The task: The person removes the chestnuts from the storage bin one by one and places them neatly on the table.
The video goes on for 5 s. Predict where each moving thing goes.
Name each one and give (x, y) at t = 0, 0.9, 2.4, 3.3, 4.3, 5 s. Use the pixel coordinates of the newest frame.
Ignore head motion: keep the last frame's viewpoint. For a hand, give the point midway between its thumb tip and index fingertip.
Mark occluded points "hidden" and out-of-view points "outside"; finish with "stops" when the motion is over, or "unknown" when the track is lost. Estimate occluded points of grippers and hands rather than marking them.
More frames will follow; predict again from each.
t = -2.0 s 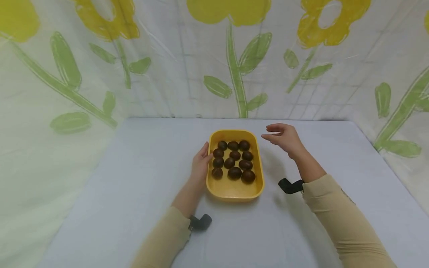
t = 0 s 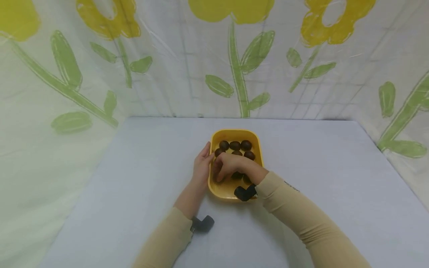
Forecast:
brown chestnut: (217, 175) (238, 153) (268, 147) stops
right hand: (213, 178) (234, 150) (263, 145) (268, 139) (228, 159) (227, 174)

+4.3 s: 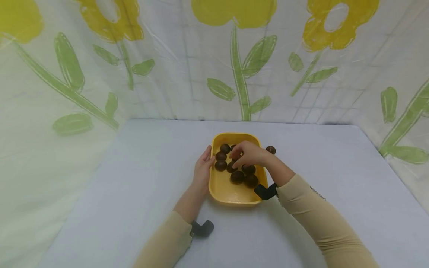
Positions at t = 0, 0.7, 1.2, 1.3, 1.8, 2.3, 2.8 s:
brown chestnut: (237, 177) (233, 178) (230, 179) (230, 176) (239, 161) (266, 144) (290, 144)
right hand: (229, 163) (228, 177) (226, 180) (226, 178) (235, 161) (263, 144) (286, 143)

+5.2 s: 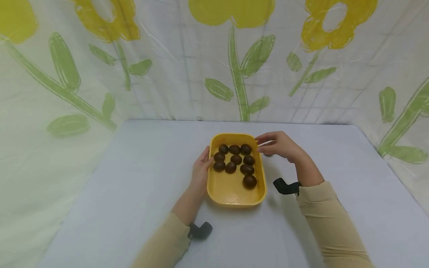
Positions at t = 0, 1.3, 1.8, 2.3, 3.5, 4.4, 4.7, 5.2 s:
brown chestnut: (249, 182) (245, 182) (241, 179) (262, 158) (307, 151) stops
right hand: (253, 145) (238, 185) (235, 178) (258, 156) (303, 148) (306, 150) (305, 145) (280, 138)

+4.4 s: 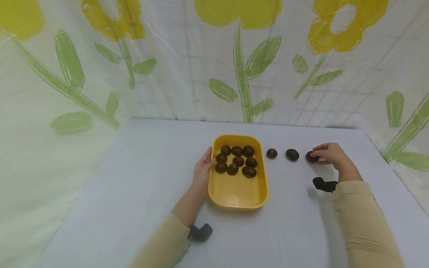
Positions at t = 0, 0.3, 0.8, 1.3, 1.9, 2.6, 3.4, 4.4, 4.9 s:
brown chestnut: (221, 167) (221, 167) (221, 167) (221, 167) (221, 167) (221, 167) (220, 168) (223, 165) (257, 146)
right hand: (310, 153) (309, 148) (284, 141) (259, 139) (226, 149) (214, 163) (217, 168) (218, 166) (252, 149)

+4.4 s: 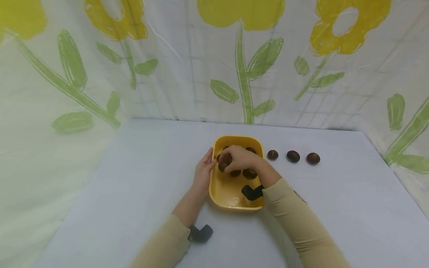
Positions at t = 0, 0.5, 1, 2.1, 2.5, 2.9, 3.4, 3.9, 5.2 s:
brown chestnut: (224, 166) (258, 148) (289, 146) (332, 159) stops
right hand: (219, 167) (253, 150) (284, 146) (327, 158) (330, 158) (332, 156) (304, 143) (271, 140) (223, 171)

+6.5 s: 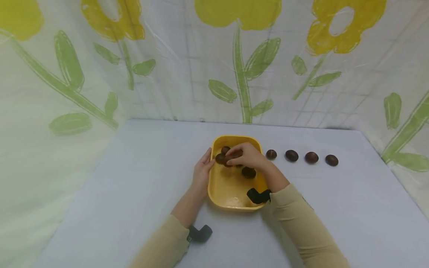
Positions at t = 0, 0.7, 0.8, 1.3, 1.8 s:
brown chestnut: (229, 161) (269, 156) (272, 159) (273, 169) (272, 169)
right hand: (224, 160) (267, 153) (270, 156) (270, 165) (271, 166)

